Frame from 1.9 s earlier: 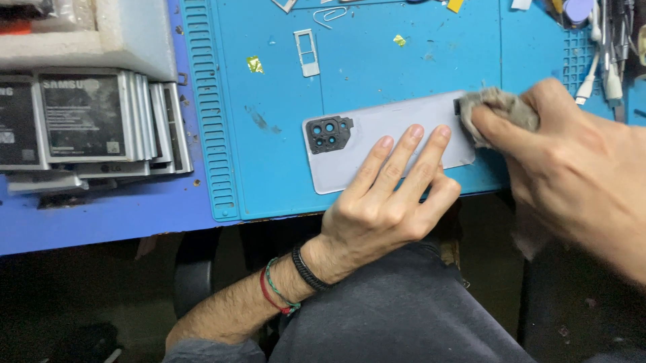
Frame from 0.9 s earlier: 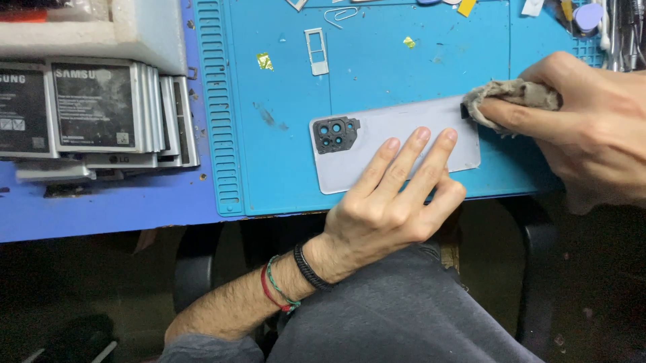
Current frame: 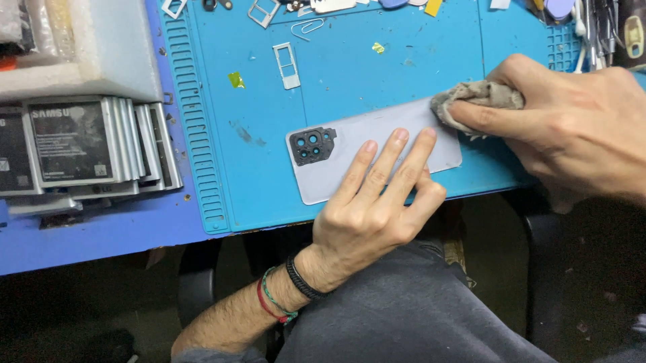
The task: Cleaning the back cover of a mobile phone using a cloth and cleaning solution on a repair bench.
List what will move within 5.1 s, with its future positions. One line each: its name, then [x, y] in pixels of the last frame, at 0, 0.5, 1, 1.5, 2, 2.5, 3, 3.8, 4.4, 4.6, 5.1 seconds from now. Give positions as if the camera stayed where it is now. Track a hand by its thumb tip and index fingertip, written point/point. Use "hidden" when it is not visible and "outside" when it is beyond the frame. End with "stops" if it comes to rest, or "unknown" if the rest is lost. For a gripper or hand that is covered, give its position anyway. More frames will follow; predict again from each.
grey cleaning cloth: [474, 102] [485, 112] [480, 102] [461, 131] [479, 138] [498, 171] [492, 153] [488, 156] [487, 155] [483, 156] [476, 153]
right hand: [507, 124]/[454, 106] [521, 134]/[458, 107] [508, 128]/[455, 106] [497, 172]/[449, 134] [496, 180]/[461, 144] [500, 200]/[469, 163] [505, 184]/[465, 158] [520, 175]/[461, 169] [516, 171]/[456, 170] [513, 176]/[456, 175] [508, 174]/[449, 168]

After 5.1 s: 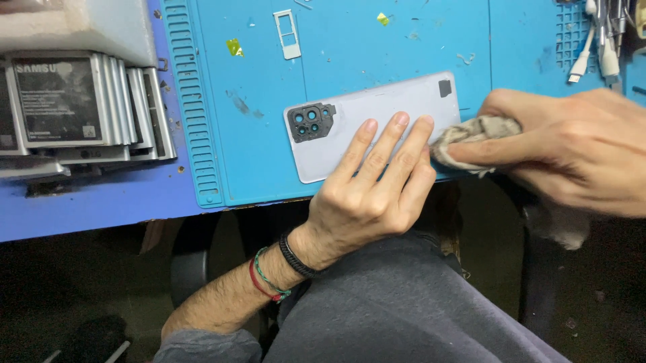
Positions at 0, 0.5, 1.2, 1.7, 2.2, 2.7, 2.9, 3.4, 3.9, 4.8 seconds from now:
grey cleaning cloth: [476, 137] [506, 134] [489, 135] [502, 134] [490, 134] [463, 142] [473, 136] [478, 132] [493, 131] [496, 132]
left hand: [426, 153]/[424, 158] [417, 159]/[408, 173] [381, 167]/[402, 159] [374, 164]/[402, 155] [375, 167]/[405, 157] stops
right hand: [508, 159]/[449, 152] [518, 158]/[465, 157] [510, 158]/[458, 153] [515, 154]/[461, 154] [516, 156]/[454, 155] [495, 163]/[437, 156] [497, 156]/[446, 153] [492, 149]/[446, 151] [505, 147]/[453, 148] [506, 151]/[457, 150]

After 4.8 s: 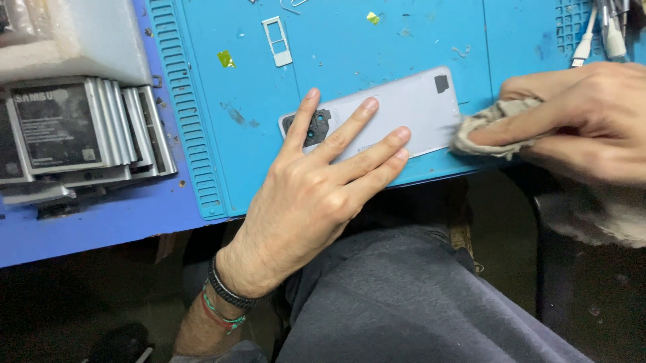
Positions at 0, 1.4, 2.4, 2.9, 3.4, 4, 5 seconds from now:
grey cleaning cloth: [495, 123] [547, 128] [472, 129] [432, 141] [422, 143] [422, 139] [453, 135]
lavender phone back cover: [370, 121] [370, 127] [363, 131] stops
left hand: [374, 166]/[404, 155] [371, 166]/[371, 173] [326, 202]/[350, 170] stops
right hand: [507, 142]/[456, 144] [539, 181]/[505, 134] [487, 155]/[432, 152] [459, 162]/[411, 160] [455, 159]/[401, 160] [450, 153]/[403, 151] [463, 148]/[415, 147]

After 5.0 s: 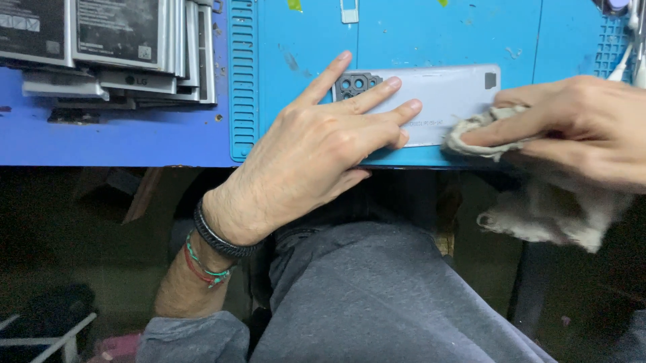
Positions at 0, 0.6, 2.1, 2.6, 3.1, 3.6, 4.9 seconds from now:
grey cleaning cloth: [489, 131] [482, 129] [478, 130] [475, 132] [444, 134] [451, 132] [462, 135]
left hand: [357, 172]/[397, 140] [360, 173]/[397, 140] [362, 170]/[399, 137] [358, 179]/[408, 106] stops
right hand: [496, 144]/[446, 138] [493, 143]/[442, 144] [486, 147]/[437, 143] [484, 149]/[438, 141] [468, 154]/[420, 145] [469, 152]/[427, 146] [473, 156]/[423, 148]

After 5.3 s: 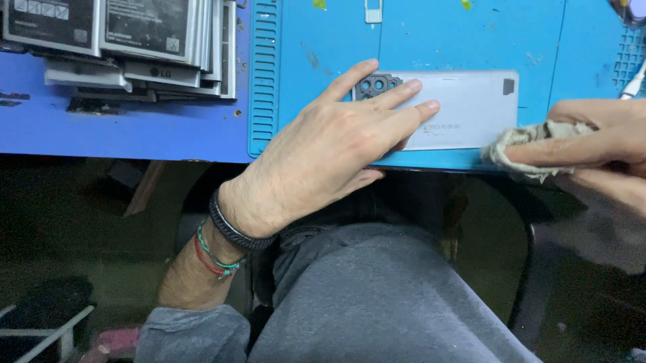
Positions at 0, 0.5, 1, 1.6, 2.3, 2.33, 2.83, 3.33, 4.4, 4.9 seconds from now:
grey cleaning cloth: [533, 145] [505, 144] [472, 92] [473, 254] [510, 245] [508, 242] [429, 210] [411, 183] [423, 238] [412, 205]
lavender phone back cover: [435, 110] [440, 111] [437, 112] [473, 122] stops
clear spray bottle: hidden hidden hidden hidden outside outside outside [516, 267] outside hidden
left hand: [374, 181]/[431, 108] [371, 176]/[390, 148] [375, 178]/[383, 150] [459, 232]/[458, 174] [522, 252]/[456, 248] [519, 253]/[456, 245] [449, 168]/[402, 203] [407, 100]/[361, 164] [445, 167]/[384, 220] [440, 160]/[413, 201]
right hand: [541, 161]/[495, 150] [519, 171]/[467, 158] [485, 146]/[450, 108] [493, 265]/[459, 266] outside outside unknown

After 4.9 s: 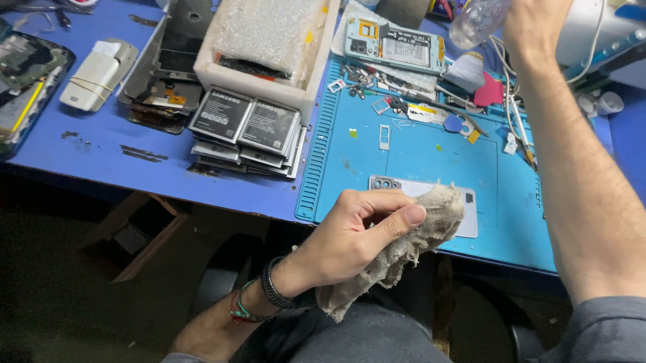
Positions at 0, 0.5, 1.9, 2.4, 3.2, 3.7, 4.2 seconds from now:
grey cleaning cloth: [406, 240] [413, 228] [503, 258] [437, 234] [431, 236] [433, 231] [439, 230]
left hand: [420, 213]/[406, 240] [418, 203]/[417, 226] [387, 216]/[394, 184] [380, 225]/[389, 191] [386, 205]/[385, 197] [388, 202]/[381, 198] [386, 209]/[385, 195]

